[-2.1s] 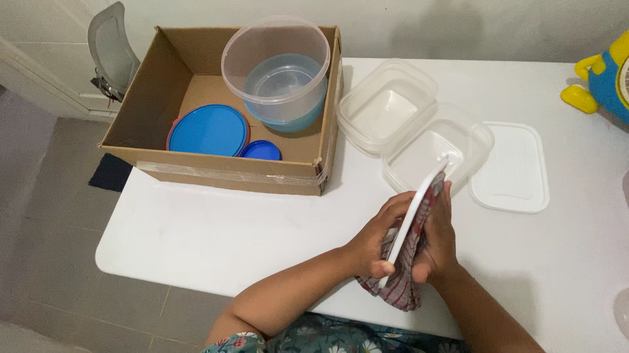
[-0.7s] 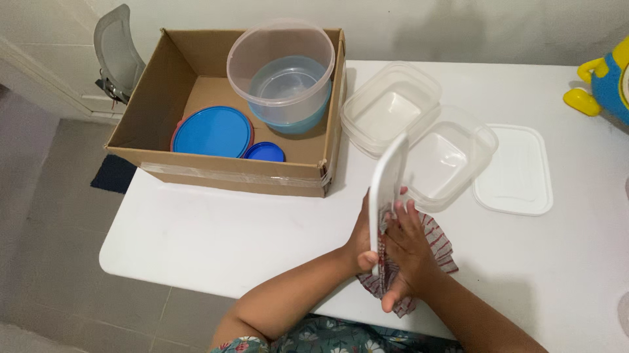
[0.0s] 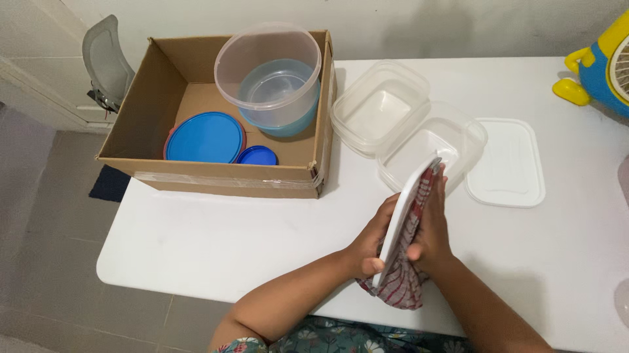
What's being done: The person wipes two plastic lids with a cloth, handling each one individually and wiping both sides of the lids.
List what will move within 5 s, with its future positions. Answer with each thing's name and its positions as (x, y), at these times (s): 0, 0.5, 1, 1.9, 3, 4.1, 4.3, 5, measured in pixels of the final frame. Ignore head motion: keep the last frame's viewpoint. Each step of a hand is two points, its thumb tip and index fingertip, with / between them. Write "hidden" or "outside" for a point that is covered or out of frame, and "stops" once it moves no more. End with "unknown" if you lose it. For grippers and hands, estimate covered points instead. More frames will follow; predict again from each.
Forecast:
white rectangular plastic lid: (403, 218) (406, 220) (400, 210) (390, 210) (400, 212) (349, 187) (339, 183) (353, 189)
red and grey striped cloth: (404, 267) (404, 273) (401, 271) (398, 267) (398, 274) (385, 261) (384, 263) (406, 255)
left hand: (381, 265)/(408, 199) (386, 271)/(411, 203) (384, 260)/(406, 191) (375, 265)/(395, 187) (387, 280)/(400, 203) (340, 233)/(369, 174) (328, 226)/(365, 171) (341, 238)/(373, 178)
right hand: (422, 257)/(434, 168) (405, 256)/(422, 177) (398, 302)/(417, 201) (412, 266)/(414, 174) (398, 304)/(399, 215) (386, 277)/(374, 195) (380, 292)/(367, 208) (375, 313)/(371, 211)

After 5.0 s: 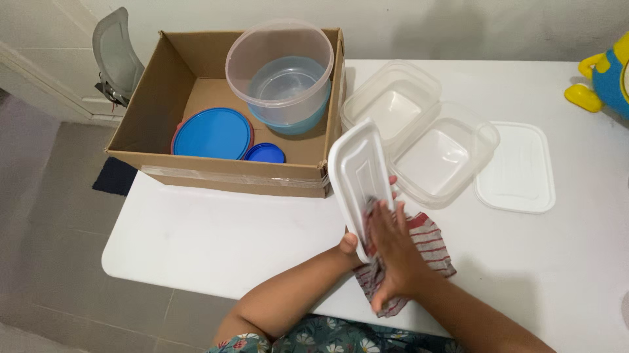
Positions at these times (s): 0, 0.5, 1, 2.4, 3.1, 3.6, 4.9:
white rectangular plastic lid: (361, 188) (380, 203) (377, 193) (377, 191) (409, 220) (419, 219) (349, 174)
red and grey striped cloth: (413, 257) (398, 272) (409, 261) (412, 262) (403, 273) (402, 281) (378, 264)
left hand: (348, 237)/(381, 178) (365, 257)/(393, 181) (365, 241)/(387, 186) (358, 231)/(391, 182) (387, 276)/(412, 200) (392, 283)/(415, 210) (300, 192)/(360, 134)
right hand: (380, 313)/(378, 212) (398, 272)/(399, 181) (380, 310)/(374, 215) (381, 305)/(383, 204) (426, 275)/(418, 183) (441, 272)/(442, 182) (390, 282)/(378, 221)

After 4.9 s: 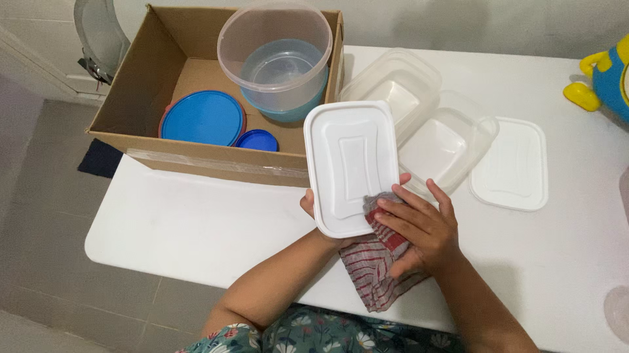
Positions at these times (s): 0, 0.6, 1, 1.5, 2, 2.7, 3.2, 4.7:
white rectangular plastic lid: (352, 169) (390, 197) (400, 217) (394, 190) (370, 181) (403, 172) (413, 192) (417, 218)
red and grey striped cloth: (377, 260) (409, 251) (406, 261) (398, 251) (382, 273) (405, 258) (410, 266) (424, 259)
left hand: (301, 186)/(364, 127) (342, 212)/(396, 194) (380, 230)/(419, 212) (355, 215)/(403, 205) (322, 192)/(389, 157) (349, 181)/(387, 166) (378, 175)/(383, 172) (392, 213)/(383, 190)
right hand: (390, 279)/(379, 217) (415, 238)/(425, 172) (422, 267)/(424, 183) (386, 306)/(378, 228) (388, 297)/(385, 243) (440, 201)/(462, 174) (457, 196)/(453, 182) (481, 209)/(483, 211)

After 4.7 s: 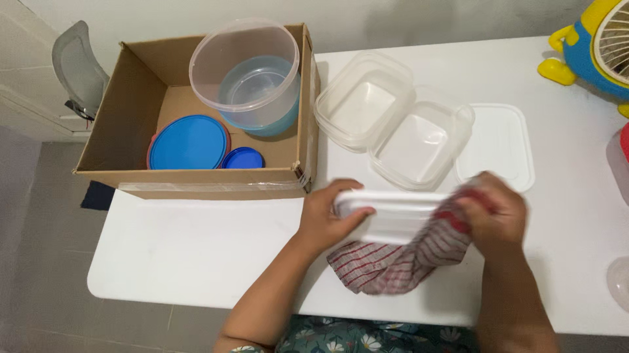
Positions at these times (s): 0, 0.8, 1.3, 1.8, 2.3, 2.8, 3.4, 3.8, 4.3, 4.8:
white rectangular plastic lid: (398, 216) (393, 250) (414, 235) (398, 200) (396, 194) (389, 205) (348, 191) (345, 185) (354, 185) (360, 197)
red and grey striped cloth: (411, 255) (386, 267) (393, 264) (395, 253) (401, 245) (400, 260) (395, 235) (371, 260) (367, 248) (366, 256)
left hand: (372, 213)/(361, 192) (378, 245)/(369, 236) (384, 240)/(363, 203) (367, 204)/(357, 193) (369, 201)/(357, 178) (395, 269)/(367, 162) (311, 193)/(372, 161) (293, 175)/(357, 147) (303, 178)/(352, 149) (331, 188)/(385, 179)
right hand: (460, 198)/(462, 200) (426, 269)/(434, 256) (465, 233)/(469, 228) (472, 185)/(464, 190) (462, 180)/(450, 181) (431, 199)/(429, 199) (423, 146)/(413, 146) (325, 214)/(316, 179) (329, 199)/(320, 161) (351, 173)/(332, 157)

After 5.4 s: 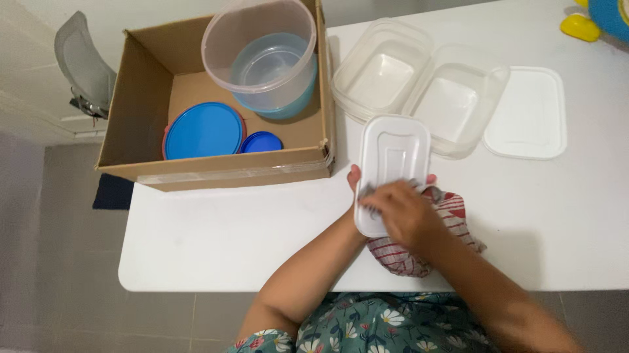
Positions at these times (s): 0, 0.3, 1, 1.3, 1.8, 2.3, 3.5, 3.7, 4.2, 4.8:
white rectangular plastic lid: (392, 174) (373, 171) (493, 82) (465, 99) (461, 105) (457, 111) (450, 120) (451, 120) (454, 124) (456, 128)
clear rectangular plastic container: (455, 101) (455, 101) (455, 101) (461, 130) (459, 132) (455, 136) (450, 139) (452, 137) (454, 138) (455, 143)
left hand: (346, 168)/(411, 151) (331, 175)/(389, 140) (431, 128)/(418, 92) (417, 130)/(411, 107) (415, 139)/(411, 119) (414, 147)/(407, 127) (481, 149)/(451, 92) (480, 148)/(454, 90) (484, 152)/(456, 92) (485, 154)/(457, 93)
right hand: (382, 208)/(368, 197) (416, 256)/(407, 251) (518, 100)/(517, 86) (491, 109)/(492, 95) (491, 115)/(498, 98) (482, 121)/(489, 97) (474, 133)/(490, 100) (475, 128)/(489, 92) (476, 89)/(479, 66) (426, 72)/(431, 90)

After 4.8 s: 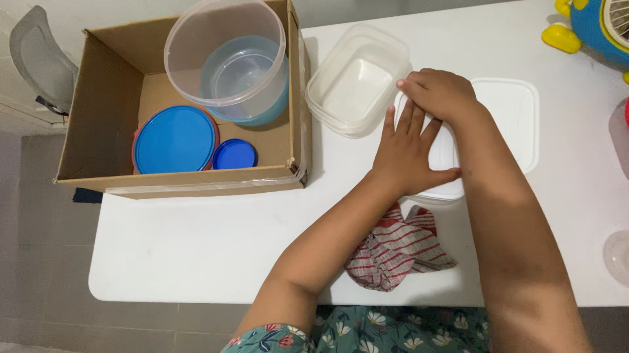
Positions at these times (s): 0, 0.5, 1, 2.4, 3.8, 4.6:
white rectangular plastic lid: (432, 144) (432, 145) (434, 143) (611, 131) (595, 138) (595, 138)
red and grey striped cloth: (398, 248) (398, 248) (398, 248) (398, 248) (450, 218) (396, 208)
clear rectangular plastic container: (430, 161) (429, 161) (431, 160) (578, 151) (574, 154) (574, 154)
white rectangular plastic lid: (504, 124) (504, 124) (504, 124) (504, 124) (419, 153) (409, 156)
left hand: (460, 174)/(435, 107) (462, 174)/(438, 108) (461, 177)/(441, 109) (455, 199)/(465, 168) (359, 164)/(373, 154) (360, 179)/(371, 174)
right hand: (403, 82)/(410, 100) (400, 87)/(413, 103) (444, 83)/(452, 101) (620, 188)/(606, 189) (490, 196)/(518, 183) (369, 186)/(375, 176)

